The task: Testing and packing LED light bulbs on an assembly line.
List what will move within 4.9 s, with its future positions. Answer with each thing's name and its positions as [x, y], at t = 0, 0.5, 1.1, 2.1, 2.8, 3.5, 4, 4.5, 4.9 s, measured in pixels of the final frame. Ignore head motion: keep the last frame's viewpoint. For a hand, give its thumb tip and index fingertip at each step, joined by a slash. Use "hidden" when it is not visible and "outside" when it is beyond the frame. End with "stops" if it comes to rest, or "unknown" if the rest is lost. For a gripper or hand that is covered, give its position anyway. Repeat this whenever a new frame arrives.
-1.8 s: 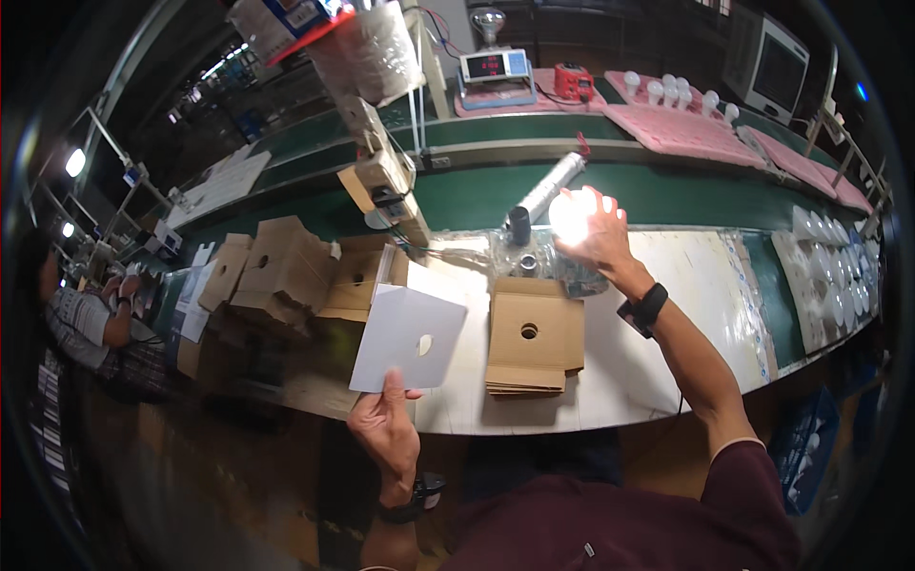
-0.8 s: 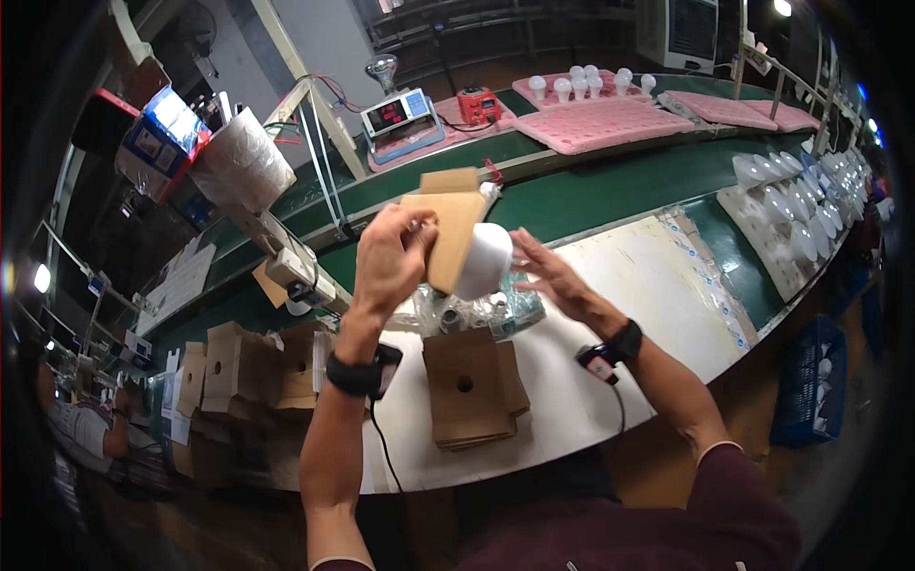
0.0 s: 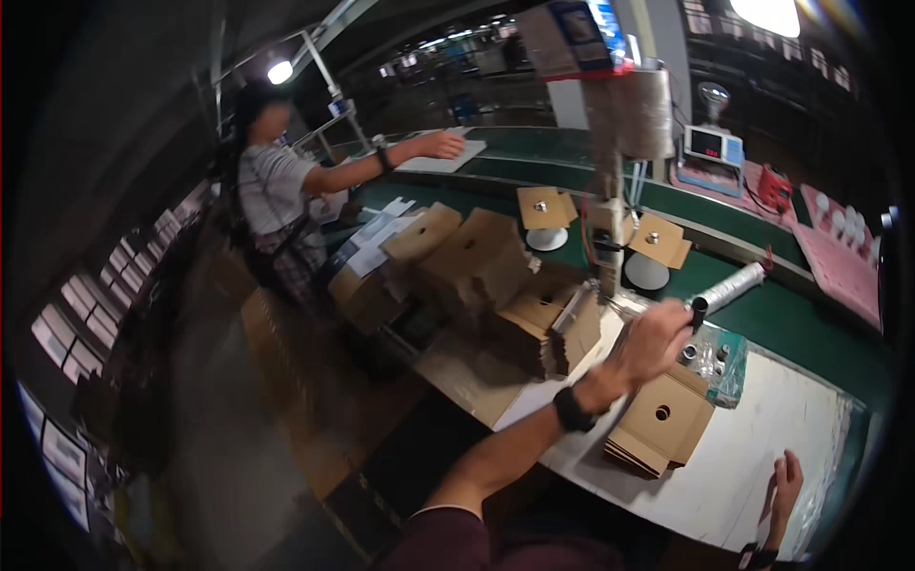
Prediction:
left hand: [679, 328]/[681, 311] [589, 428]/[591, 413] [593, 433]/[593, 428] [580, 422]/[578, 416] [582, 430]/[579, 434] [592, 427]/[596, 418] [592, 426]/[595, 417] [586, 427]/[584, 431] [577, 423]/[576, 418]
right hand: [783, 460]/[785, 452] [766, 502]/[771, 500] [770, 504]/[774, 504] [760, 504]/[758, 506] [756, 509]/[757, 508] [763, 495]/[766, 492] [763, 495]/[766, 492] [763, 497]/[767, 492] [755, 502]/[756, 502]

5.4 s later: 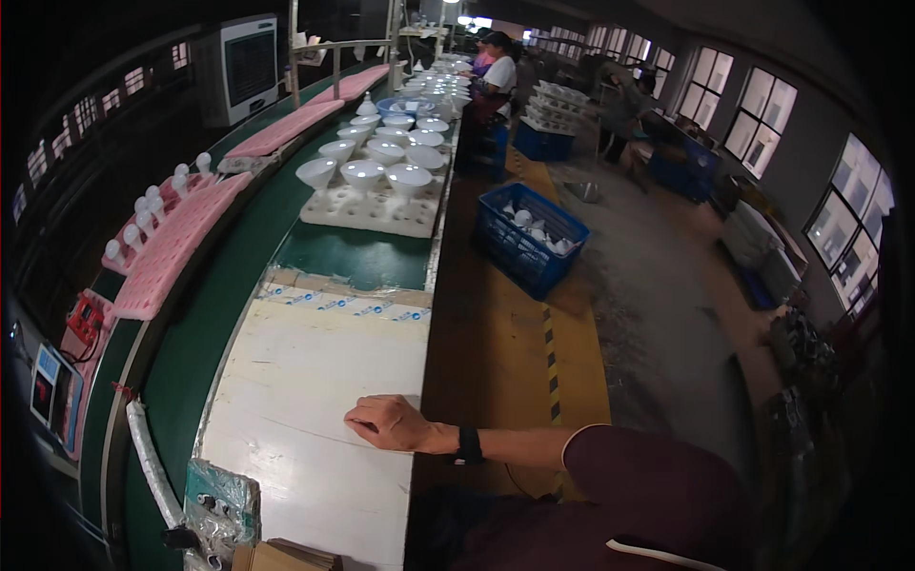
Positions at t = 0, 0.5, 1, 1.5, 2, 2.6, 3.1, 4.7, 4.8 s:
right hand: [354, 424]/[356, 421] [349, 424]/[352, 422] [354, 425]/[359, 426] [351, 393]/[347, 390] [357, 437]/[350, 428] [360, 420]/[361, 417] [362, 422]/[362, 417] [361, 444]/[360, 443] [362, 441]/[360, 441]

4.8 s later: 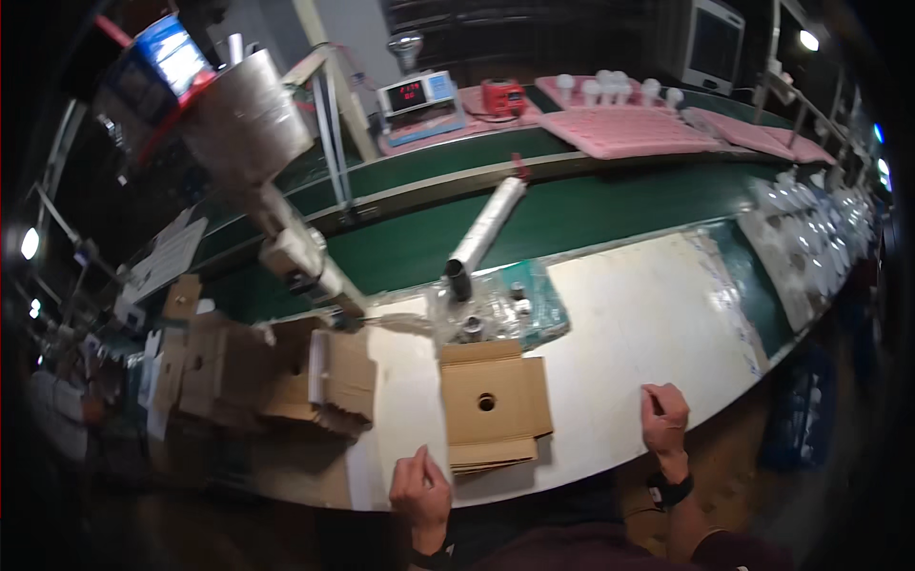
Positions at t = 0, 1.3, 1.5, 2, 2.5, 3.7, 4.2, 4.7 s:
left hand: [431, 456]/[432, 449] [435, 452]/[432, 463] [426, 459]/[420, 456] [419, 452]/[413, 449] [409, 446]/[403, 442] [416, 456]/[413, 447] [415, 452]/[412, 446] [406, 447]/[401, 443]

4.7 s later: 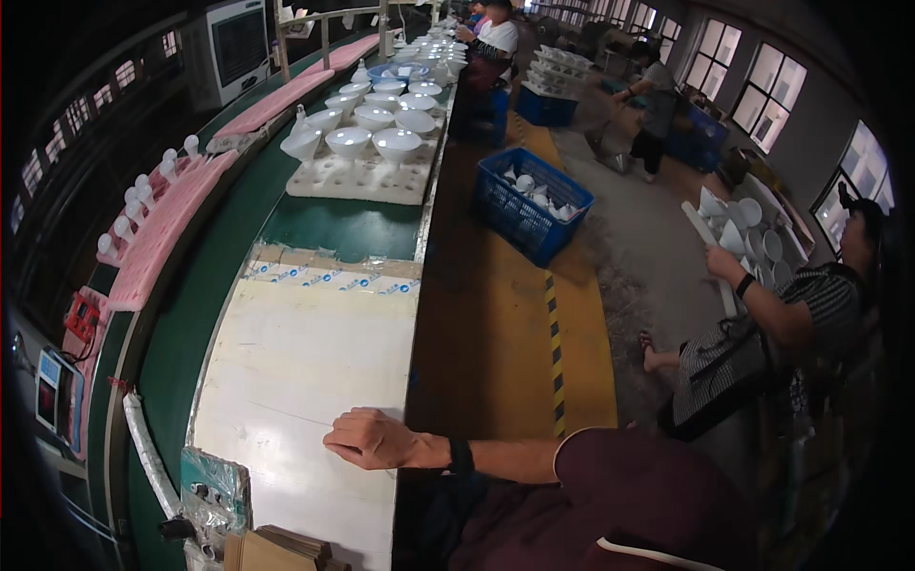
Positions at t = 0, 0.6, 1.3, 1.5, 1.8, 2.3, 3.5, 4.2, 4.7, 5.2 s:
white LED bulb: [299, 133] [299, 133] [299, 133] [299, 133] [299, 133] [299, 133] [299, 133] [299, 133] [299, 133] [207, 274]
right hand: [335, 446]/[340, 446] [331, 444]/[336, 443] [333, 448]/[345, 446] [334, 447]/[342, 446] [334, 445]/[343, 445] [334, 446]/[341, 445] [333, 450]/[334, 447] [271, 207]/[277, 192] [260, 162]/[262, 134] [215, 242]/[196, 213]

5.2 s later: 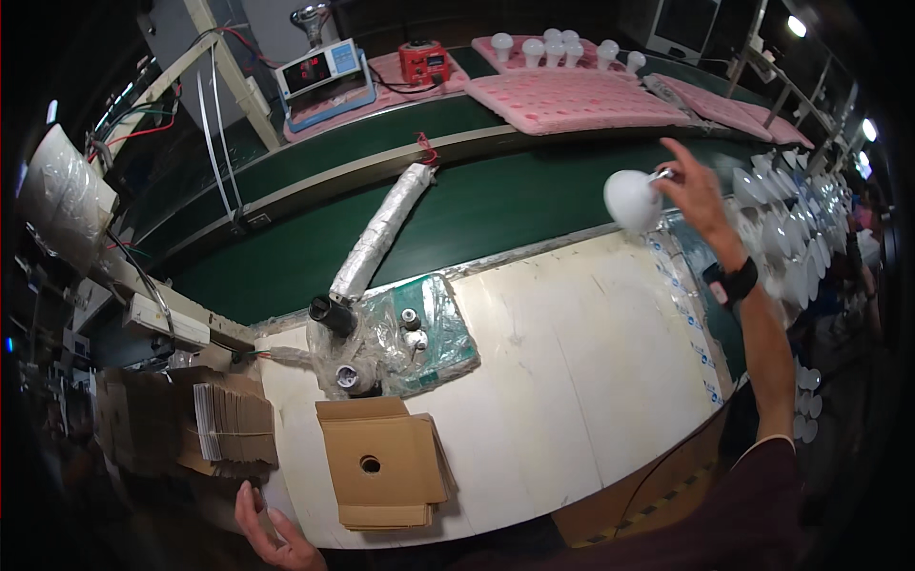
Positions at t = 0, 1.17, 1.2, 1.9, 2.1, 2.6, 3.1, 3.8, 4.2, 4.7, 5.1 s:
white LED bulb: [635, 200] [341, 397] [349, 378] [364, 320] [374, 314] [436, 376] [323, 222] [290, 285] [261, 304] stops
cardboard insert with hole: [375, 464] [375, 464] [375, 464] [350, 452] [259, 424] [343, 349] [280, 189] [262, 244] [228, 278] stops
left hand: [273, 508]/[246, 486] [437, 459]/[354, 431] [444, 455]/[361, 431] [343, 472]/[349, 469] [236, 447]/[259, 453] [317, 392]/[347, 362] [269, 192]/[269, 179] [258, 240]/[252, 210] [339, 516]/[339, 518] [329, 494]/[335, 504] [330, 501]/[334, 516]
right hand: [657, 184]/[662, 142] [399, 323]/[401, 237] [394, 323]/[391, 240] [382, 321]/[370, 248] [383, 325]/[379, 248] [439, 306]/[410, 289] [500, 261]/[482, 268] [615, 420]/[619, 431] [627, 389]/[628, 379] [637, 412]/[638, 411] [640, 410]/[640, 411]

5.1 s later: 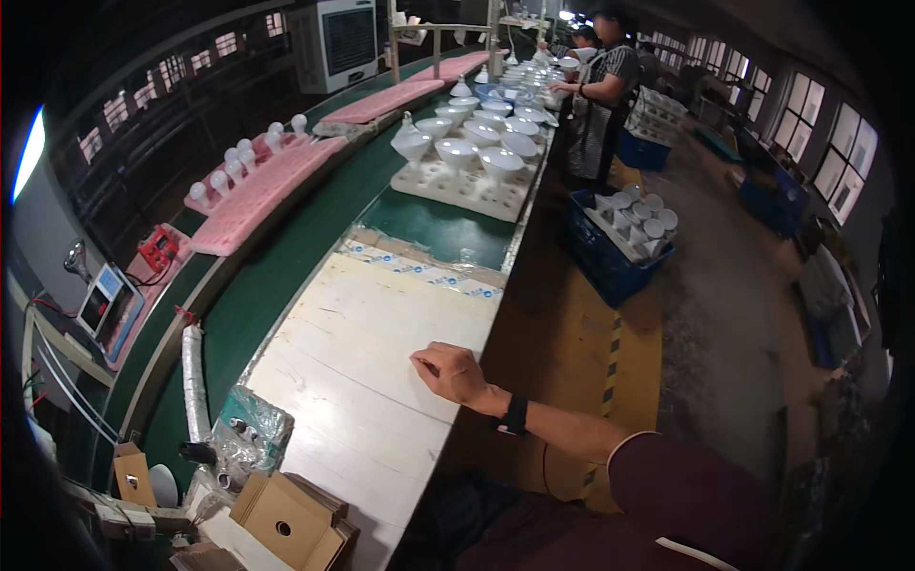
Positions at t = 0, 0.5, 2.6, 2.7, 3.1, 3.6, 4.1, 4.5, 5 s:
white LED bulb: [406, 134] [406, 134] [406, 134] [406, 134] [406, 134] [406, 134] [406, 134] [329, 183] [284, 434]
left hand: outside outside outside outside outside outside outside outside [324, 560]/[283, 547]

